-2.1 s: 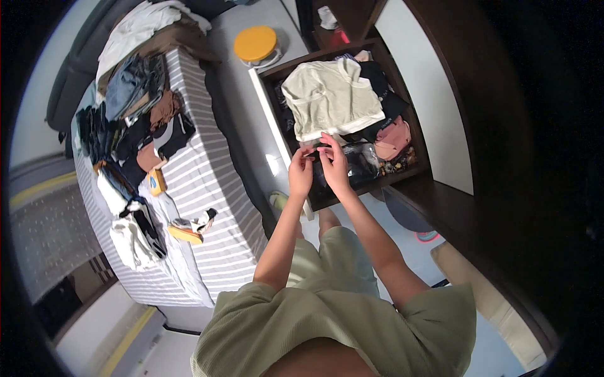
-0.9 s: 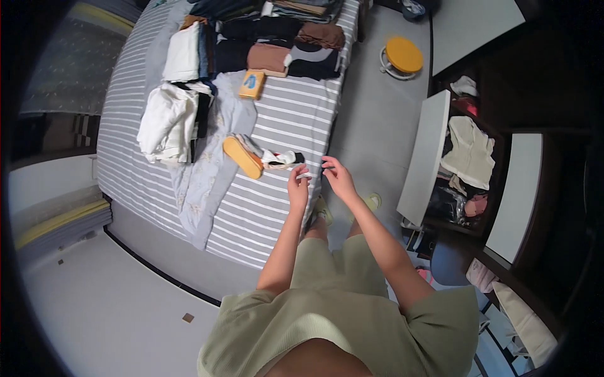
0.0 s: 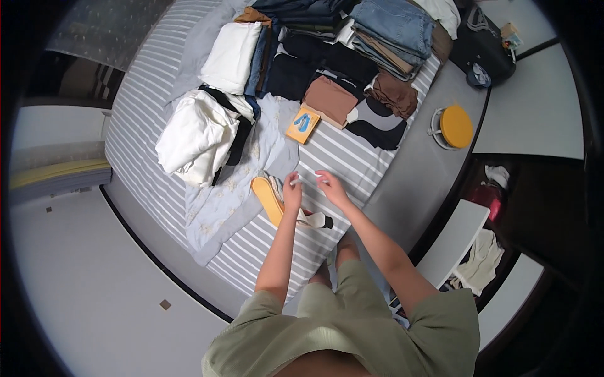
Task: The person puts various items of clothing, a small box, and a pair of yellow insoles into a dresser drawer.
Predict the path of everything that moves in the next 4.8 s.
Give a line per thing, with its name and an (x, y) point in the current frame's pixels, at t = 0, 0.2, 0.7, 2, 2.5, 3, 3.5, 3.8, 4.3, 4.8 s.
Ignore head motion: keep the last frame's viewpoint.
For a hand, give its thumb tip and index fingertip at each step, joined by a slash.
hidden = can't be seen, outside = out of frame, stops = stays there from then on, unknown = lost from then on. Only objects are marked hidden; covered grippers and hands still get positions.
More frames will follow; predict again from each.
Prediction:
small orange box with blue picture: (303, 124) (303, 124) (306, 126) (332, 205) (364, 237) (429, 282) (446, 310) (450, 313) (450, 308) (450, 301)
left hand: (300, 182)/(297, 171) (299, 158)/(289, 146) (308, 144)/(289, 129) (320, 214)/(307, 196) (346, 243)/(340, 222) (415, 281)/(419, 262) (435, 310)/(438, 299) (441, 311)/(445, 303) (440, 306)/(444, 297) (449, 292)/(459, 288)
right hand: (320, 182)/(317, 172) (319, 163)/(317, 154) (308, 142)/(309, 135) (341, 211)/(354, 201) (362, 250)/(383, 240) (415, 293)/(433, 290) (442, 315)/(448, 314) (446, 318)/(451, 317) (446, 312)/(454, 313) (437, 307)/(455, 308)

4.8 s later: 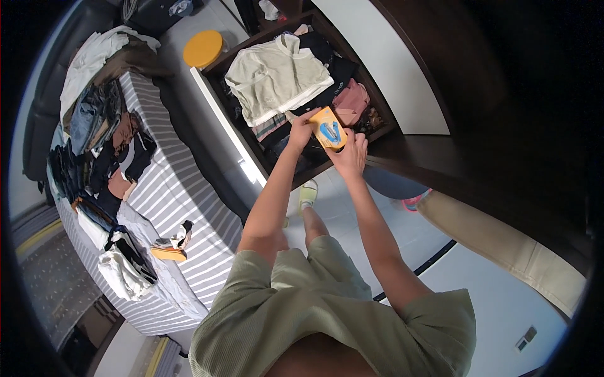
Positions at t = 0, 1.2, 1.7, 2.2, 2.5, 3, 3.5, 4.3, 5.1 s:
left hand: (316, 127)/(322, 108) (322, 148)/(312, 131) (287, 157)/(283, 144) (234, 180)/(228, 168) (208, 208)/(201, 199) (194, 247)/(188, 242) (195, 252)/(190, 254) (191, 248)/(184, 253) (184, 246)/(182, 252)
right hand: (329, 152)/(349, 123) (330, 145)/(343, 119) (298, 167)/(296, 146) (246, 179)/(237, 159) (214, 208)/(200, 193) (195, 247)/(185, 241) (193, 257)/(187, 253) (195, 246)/(189, 244) (195, 249)/(189, 242)

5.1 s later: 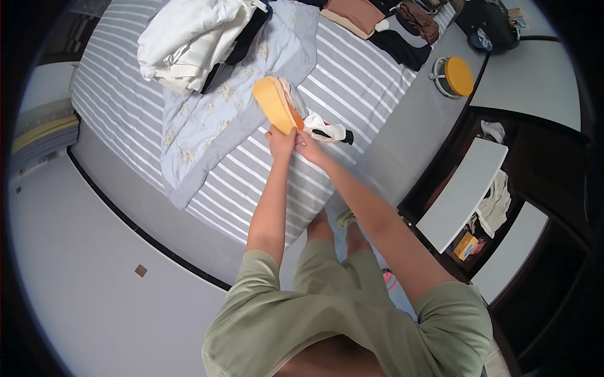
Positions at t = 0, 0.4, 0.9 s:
pair of yellow insoles: (274, 105) (257, 115) (294, 121)
left hand: (294, 129)/(271, 123) (276, 134)/(272, 132) (290, 150)/(292, 143)
right hand: (295, 145)/(294, 130) (285, 153)/(279, 143) (317, 133)/(312, 125)

